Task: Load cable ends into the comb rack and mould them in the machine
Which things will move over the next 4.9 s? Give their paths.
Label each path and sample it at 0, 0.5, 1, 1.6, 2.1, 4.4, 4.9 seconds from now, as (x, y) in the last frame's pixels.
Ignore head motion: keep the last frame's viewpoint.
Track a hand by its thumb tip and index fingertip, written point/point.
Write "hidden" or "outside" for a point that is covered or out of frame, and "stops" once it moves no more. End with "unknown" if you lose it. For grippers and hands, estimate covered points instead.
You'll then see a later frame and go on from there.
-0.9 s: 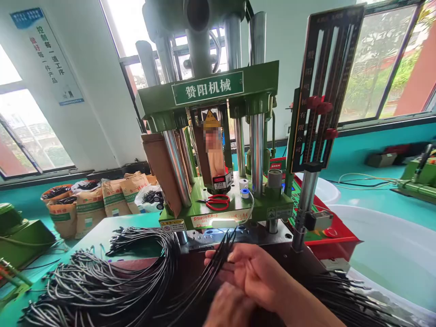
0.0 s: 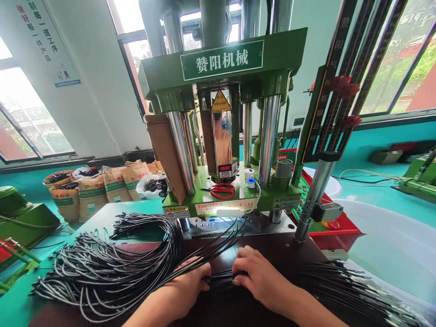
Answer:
large bundle of black cables with metal plugs: (307, 282) (306, 279) (312, 277) (314, 278) (317, 279) hidden (379, 298)
left hand: (203, 284)/(211, 285) (208, 278)/(214, 265) (206, 280)/(210, 278) (207, 271)/(213, 268) (206, 319)/(209, 286) unknown
right hand: (234, 281)/(234, 280) (240, 267)/(236, 266) (239, 271)/(238, 270) (237, 269)/(237, 266) (242, 271)/(242, 270) unknown

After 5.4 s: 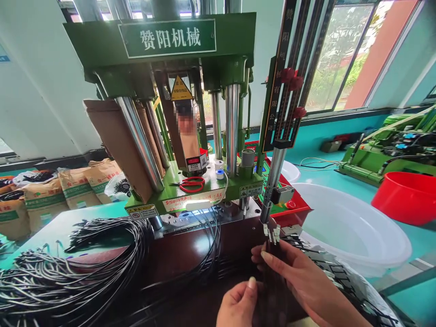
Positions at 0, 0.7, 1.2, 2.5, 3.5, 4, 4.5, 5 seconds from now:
small bunch of black cables with metal plugs: (272, 263) (259, 274) (266, 278) (235, 270) (249, 273) (245, 272) (248, 267) (249, 268)
metal comb rack: hidden hidden hidden (260, 244) (260, 250) (267, 257) (268, 258) (265, 260)
left hand: (252, 278)/(263, 293) (285, 304)/(286, 298) (285, 304)/(287, 305) (249, 261)/(246, 264) (271, 275)/(266, 287) (265, 273)/(262, 277) (265, 269)/(260, 275) (269, 279)/(263, 284)
right hand: (265, 254)/(258, 247) (266, 259)/(254, 245) (244, 241)/(240, 245) (263, 252)/(255, 237) (269, 253)/(258, 245) (274, 256)/(264, 246) (275, 257)/(263, 250) (272, 259)/(260, 252)

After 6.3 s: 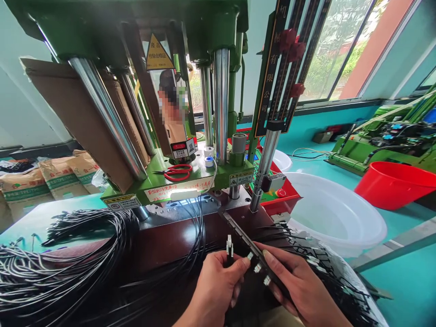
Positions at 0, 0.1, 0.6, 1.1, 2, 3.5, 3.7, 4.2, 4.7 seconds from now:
small bunch of black cables with metal plugs: (232, 259) (231, 259) (217, 267) (224, 265) (207, 268) (202, 281) (198, 275) (209, 272) (211, 269)
metal comb rack: (256, 253) (255, 254) (257, 262) (257, 260) (252, 270) (247, 271) (245, 272) (242, 272) (239, 272)
left hand: (250, 257)/(244, 267) (249, 257)/(244, 268) (239, 253)/(238, 252) (241, 250)/(235, 260) (236, 249)/(231, 252) (224, 254)/(220, 254) (221, 250)/(218, 256) (225, 248)/(226, 261) (225, 248)/(226, 261)
right hand: (264, 252)/(251, 244) (264, 252)/(251, 245) (267, 254)/(255, 244) (266, 256)/(253, 248) (268, 259)/(255, 250) (267, 260)/(256, 252) (265, 261)/(254, 253) (265, 263)/(252, 258) (263, 265)/(250, 259)

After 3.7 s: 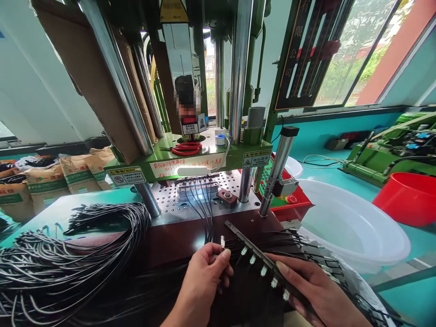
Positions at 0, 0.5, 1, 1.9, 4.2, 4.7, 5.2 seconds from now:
small bunch of black cables: (208, 225) (208, 225) (208, 225) hidden (193, 201) (128, 200) (58, 199)
small bunch of black cables with metal plugs: (224, 257) (232, 258) (233, 256) (234, 253) (232, 229) stops
metal comb rack: (264, 261) (262, 260) (261, 259) (245, 227) (245, 218) stops
metal comb rack: (197, 179) (197, 179) (197, 179) (197, 179) hidden (192, 181) (185, 213)
left hand: (231, 248)/(228, 254) (235, 247)/(235, 260) (235, 247)/(236, 260) unknown
right hand: (276, 262)/(263, 255) (275, 265)/(262, 259) (273, 266)/(259, 260) (258, 230)/(254, 230) unknown

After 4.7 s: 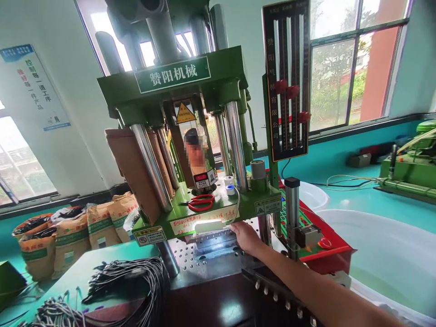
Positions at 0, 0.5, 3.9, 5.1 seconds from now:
small bunch of black cables: (161, 261) (100, 262) hidden hidden
small bunch of black cables with metal plugs: (269, 307) (269, 307) (208, 276) (226, 271)
metal comb rack: (213, 234) (210, 274) hidden hidden
left hand: (182, 261)/(190, 253) (116, 253)/(110, 263) (204, 245)/(209, 237) (224, 243)/(226, 233)
right hand: (230, 227)/(230, 230) (226, 262)/(230, 262) (212, 241)/(211, 240) (226, 237)/(226, 236)

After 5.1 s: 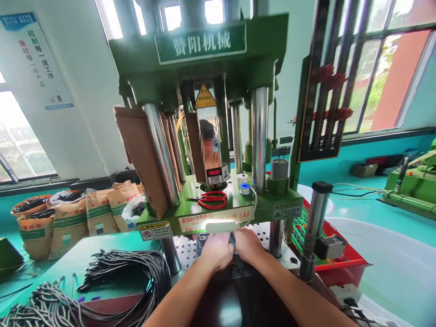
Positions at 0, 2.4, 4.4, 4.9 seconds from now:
small bunch of black cables with metal plugs: (233, 274) (247, 299) stops
right hand: (233, 237)/(231, 236) outside unknown

